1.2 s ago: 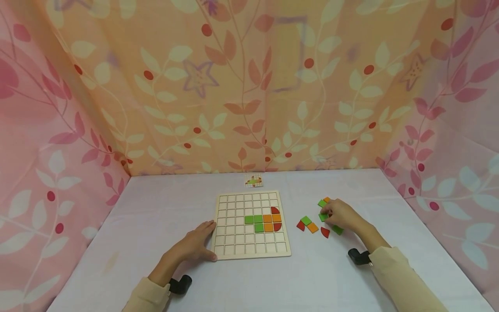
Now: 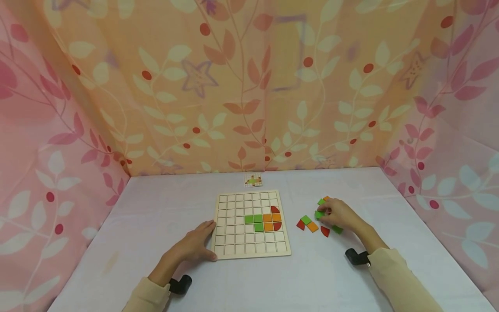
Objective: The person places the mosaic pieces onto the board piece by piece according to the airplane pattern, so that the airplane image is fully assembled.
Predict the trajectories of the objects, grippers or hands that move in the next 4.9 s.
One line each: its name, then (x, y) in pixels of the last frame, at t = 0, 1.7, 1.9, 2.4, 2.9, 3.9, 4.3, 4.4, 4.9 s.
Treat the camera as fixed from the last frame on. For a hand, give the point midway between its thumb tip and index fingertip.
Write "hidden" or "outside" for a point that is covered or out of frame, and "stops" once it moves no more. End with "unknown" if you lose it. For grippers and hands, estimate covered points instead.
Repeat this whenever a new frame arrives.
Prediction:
green square tile: (319, 215) (291, 213) (286, 213) (274, 214) (259, 217) (250, 227) stops
right hand: (319, 217) (289, 216) (284, 216) (271, 218) (257, 219) (247, 231) stops

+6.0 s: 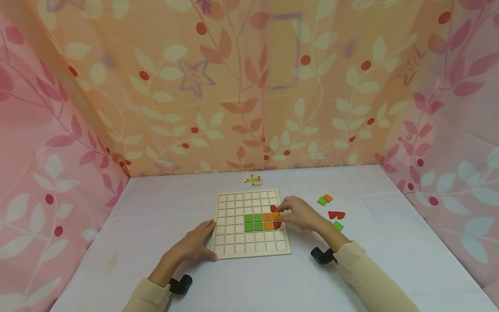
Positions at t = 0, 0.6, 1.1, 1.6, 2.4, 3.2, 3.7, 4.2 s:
green square tile: hidden hidden (305, 217) (306, 216) (305, 215) (302, 214) (295, 212) (286, 211)
right hand: (277, 218) (298, 217) (302, 220) (303, 219) (304, 218) (301, 216) (293, 215) (283, 213)

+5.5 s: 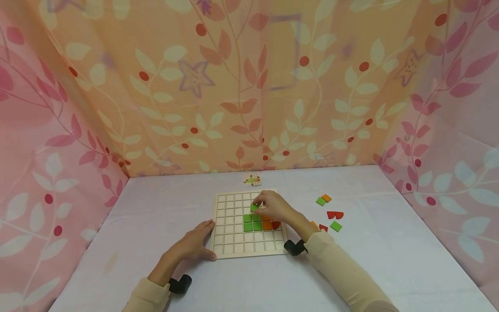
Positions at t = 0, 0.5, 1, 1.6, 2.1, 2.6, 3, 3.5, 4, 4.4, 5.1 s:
green square tile: (254, 208) (245, 211) (240, 215) stops
right hand: (251, 210) (242, 214) (237, 219) (235, 220) (236, 220) (236, 221) (244, 220) (273, 219) (305, 218) (321, 221) (335, 229)

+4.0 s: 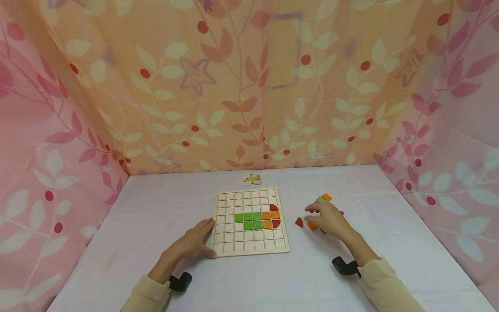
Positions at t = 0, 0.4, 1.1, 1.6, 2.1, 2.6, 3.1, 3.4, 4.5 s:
green square tile: hidden hidden (335, 224) (335, 223) (334, 224) (335, 224) (334, 223) (332, 222) (291, 212)
right hand: (305, 217) (321, 220) (335, 228) (335, 228) (335, 228) (335, 228) (334, 228) (333, 226) (289, 215)

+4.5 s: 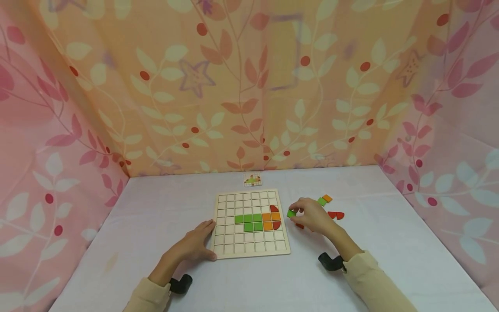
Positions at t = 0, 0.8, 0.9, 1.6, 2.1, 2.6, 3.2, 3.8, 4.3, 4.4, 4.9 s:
green square tile: (292, 213) (263, 214) (259, 215) (244, 221) (239, 225) stops
right hand: (289, 217) (260, 217) (256, 218) (241, 225) (237, 229) (236, 230) (244, 221) (273, 204) (300, 195) (304, 196) (317, 201)

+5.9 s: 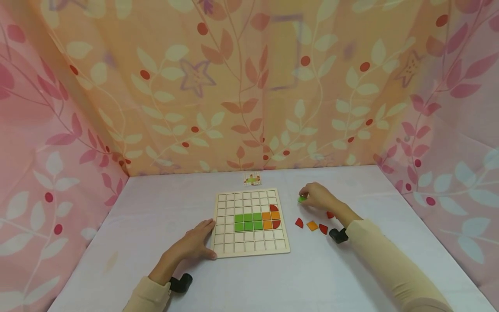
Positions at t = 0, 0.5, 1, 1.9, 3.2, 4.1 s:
green square tile: (302, 199) (283, 201) (262, 207) (232, 223) (230, 228) (230, 228)
right hand: (300, 201) (281, 203) (258, 210) (228, 226) (228, 223) (275, 212)

